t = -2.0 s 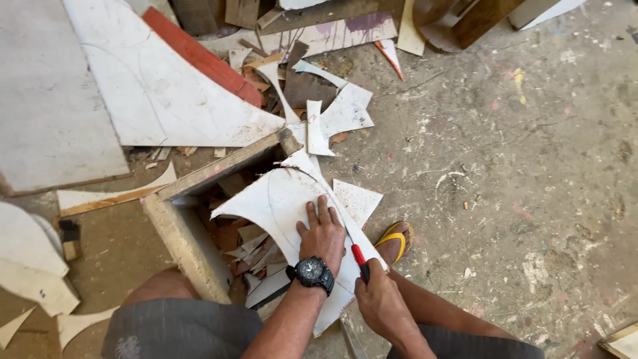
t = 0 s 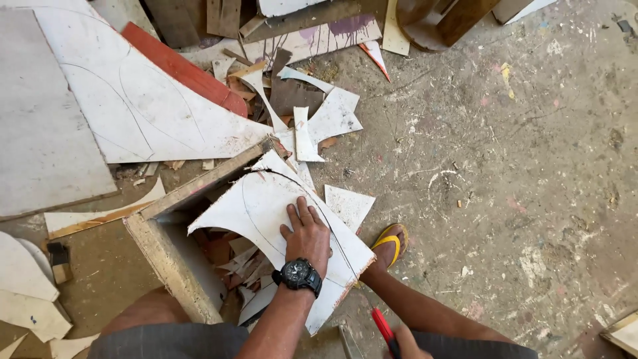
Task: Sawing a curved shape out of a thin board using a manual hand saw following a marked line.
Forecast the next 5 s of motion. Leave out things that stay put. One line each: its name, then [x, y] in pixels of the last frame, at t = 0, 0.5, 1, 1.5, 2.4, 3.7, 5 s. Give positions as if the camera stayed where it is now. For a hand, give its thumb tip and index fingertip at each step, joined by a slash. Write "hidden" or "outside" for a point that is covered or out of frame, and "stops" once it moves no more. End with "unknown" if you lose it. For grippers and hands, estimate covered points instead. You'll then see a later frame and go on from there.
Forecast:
hand saw with red and black handle: [378, 316] [342, 257] [343, 255] [377, 309] [358, 290] [341, 257] [342, 254]
left hand: [325, 252]/[309, 207] [324, 253]/[308, 207] [314, 231]/[310, 209] [313, 234]/[311, 207] [321, 251]/[306, 206] [311, 232]/[307, 207] [305, 232]/[310, 205]
right hand: [384, 352]/[389, 346] [347, 287]/[355, 288] [347, 284]/[354, 283] [387, 346]/[391, 337] [369, 321]/[375, 323] [345, 285]/[352, 286] [347, 282]/[352, 279]

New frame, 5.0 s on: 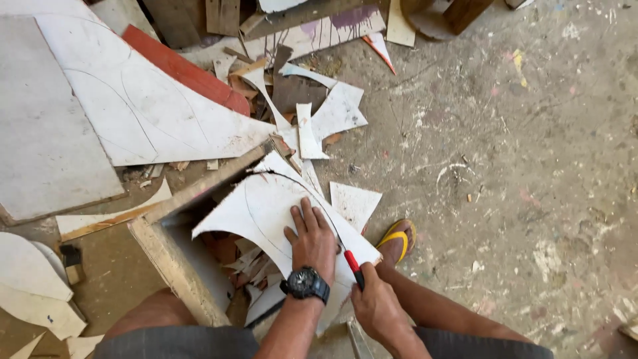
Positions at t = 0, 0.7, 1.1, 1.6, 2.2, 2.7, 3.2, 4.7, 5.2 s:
hand saw with red and black handle: [349, 257] [345, 248] [345, 256] [346, 255] [366, 327] [359, 297] [356, 260] [370, 305] [354, 265]
thin white board with marked curves: [281, 214] [281, 198] stops
left hand: [311, 236]/[314, 208] [325, 242]/[310, 202] [308, 235]/[309, 201] [307, 231]/[309, 202] [328, 241]/[312, 200] [327, 239]/[312, 199] [327, 239]/[313, 200] [332, 244]/[311, 199] [332, 243]/[311, 198]
right hand: [354, 287]/[359, 283] [350, 277]/[356, 278] [345, 291]/[355, 294] [352, 291]/[358, 293] [373, 358]/[375, 357] [370, 345]/[374, 335] [365, 295]/[360, 281] [370, 336]/[379, 334] [357, 292]/[360, 292]

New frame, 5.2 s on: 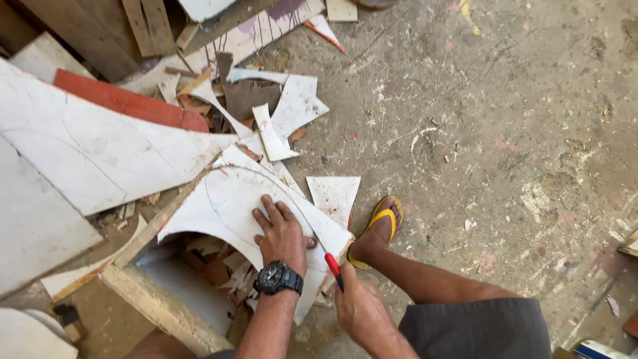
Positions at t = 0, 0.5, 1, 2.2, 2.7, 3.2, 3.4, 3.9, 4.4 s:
hand saw with red and black handle: [330, 260] [331, 257] [367, 305] [339, 254] [341, 241] [338, 260] [337, 258] [342, 262] [346, 277]
left hand: [309, 242]/[278, 202] [311, 243]/[279, 202] [311, 241]/[278, 200] [312, 237]/[279, 199] [307, 230]/[279, 194] [311, 249]/[289, 212] stops
right hand: [337, 286]/[341, 286] [338, 284]/[345, 284] [375, 337]/[382, 329] [345, 278]/[351, 271] [355, 274]/[356, 266] [346, 286]/[356, 285] [346, 290]/[357, 289] [355, 295]/[367, 297] [358, 314]/[371, 316]

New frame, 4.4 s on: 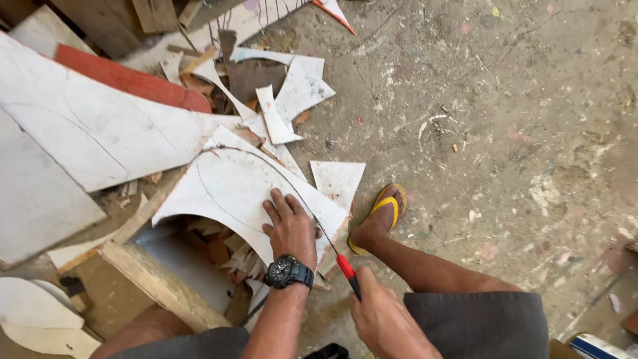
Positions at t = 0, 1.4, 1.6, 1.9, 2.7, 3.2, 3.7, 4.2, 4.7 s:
hand saw with red and black handle: [342, 261] [336, 250] [335, 247] [351, 271] [343, 252] [358, 282] [339, 250] [346, 252] [366, 284]
right hand: [353, 298]/[366, 300] [350, 278]/[349, 270] [347, 274]/[351, 275] [363, 305]/[370, 303] [356, 280]/[361, 280] [375, 323]/[385, 316] [355, 283]/[355, 279] [365, 291]/[365, 284] [386, 320]/[390, 312]

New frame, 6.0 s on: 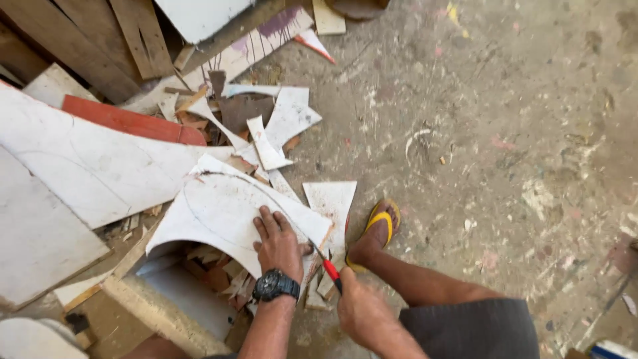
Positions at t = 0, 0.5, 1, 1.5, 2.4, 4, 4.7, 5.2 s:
hand saw with red and black handle: [329, 267] [345, 278] [346, 283] [329, 265] [344, 284] [502, 246] [362, 292] [377, 250]
thin white board with marked curves: [237, 220] [236, 215] [233, 212] [233, 216] [236, 228] [279, 265] outside outside
left hand: [303, 247]/[273, 212] [301, 246]/[275, 210] [305, 242]/[274, 206] [304, 246]/[274, 211] [307, 248]/[275, 213] [205, 279]/[213, 302] [261, 324]/[292, 321] outside
right hand: [349, 299]/[344, 287] [363, 312]/[365, 306] [365, 319]/[373, 312] [347, 293]/[347, 289] [357, 304]/[351, 284] [485, 307]/[498, 300] [355, 334]/[369, 327] [368, 306]/[376, 281]

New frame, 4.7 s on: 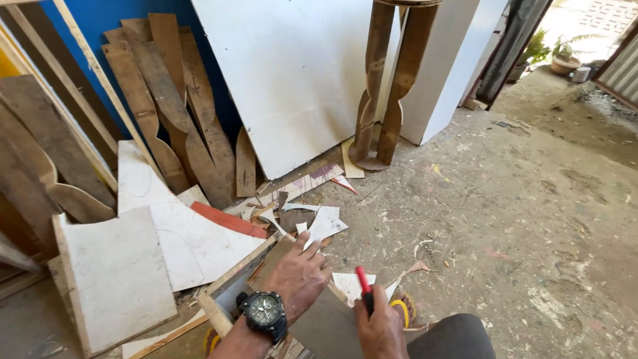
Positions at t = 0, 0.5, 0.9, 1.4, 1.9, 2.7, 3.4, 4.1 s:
hand saw with red and black handle: [361, 273] [373, 265] [361, 279] [348, 273] [326, 280] [321, 291] [321, 292] [308, 282]
thin white board with marked curves: [319, 314] [304, 301] [318, 303] [321, 310] [322, 316] [320, 311] [318, 309] [314, 309]
left hand: [306, 270]/[322, 268] [275, 269]/[263, 247] [290, 275]/[286, 272] [289, 278]/[293, 285] [292, 272]/[291, 284] [294, 267]/[280, 275] stops
right hand: [357, 301]/[367, 302] [368, 301]/[376, 293] [356, 308]/[364, 315] [352, 302]/[357, 304] [335, 298]/[339, 294] [332, 310]/[328, 291] [331, 309]/[328, 290] [313, 292]/[310, 282]

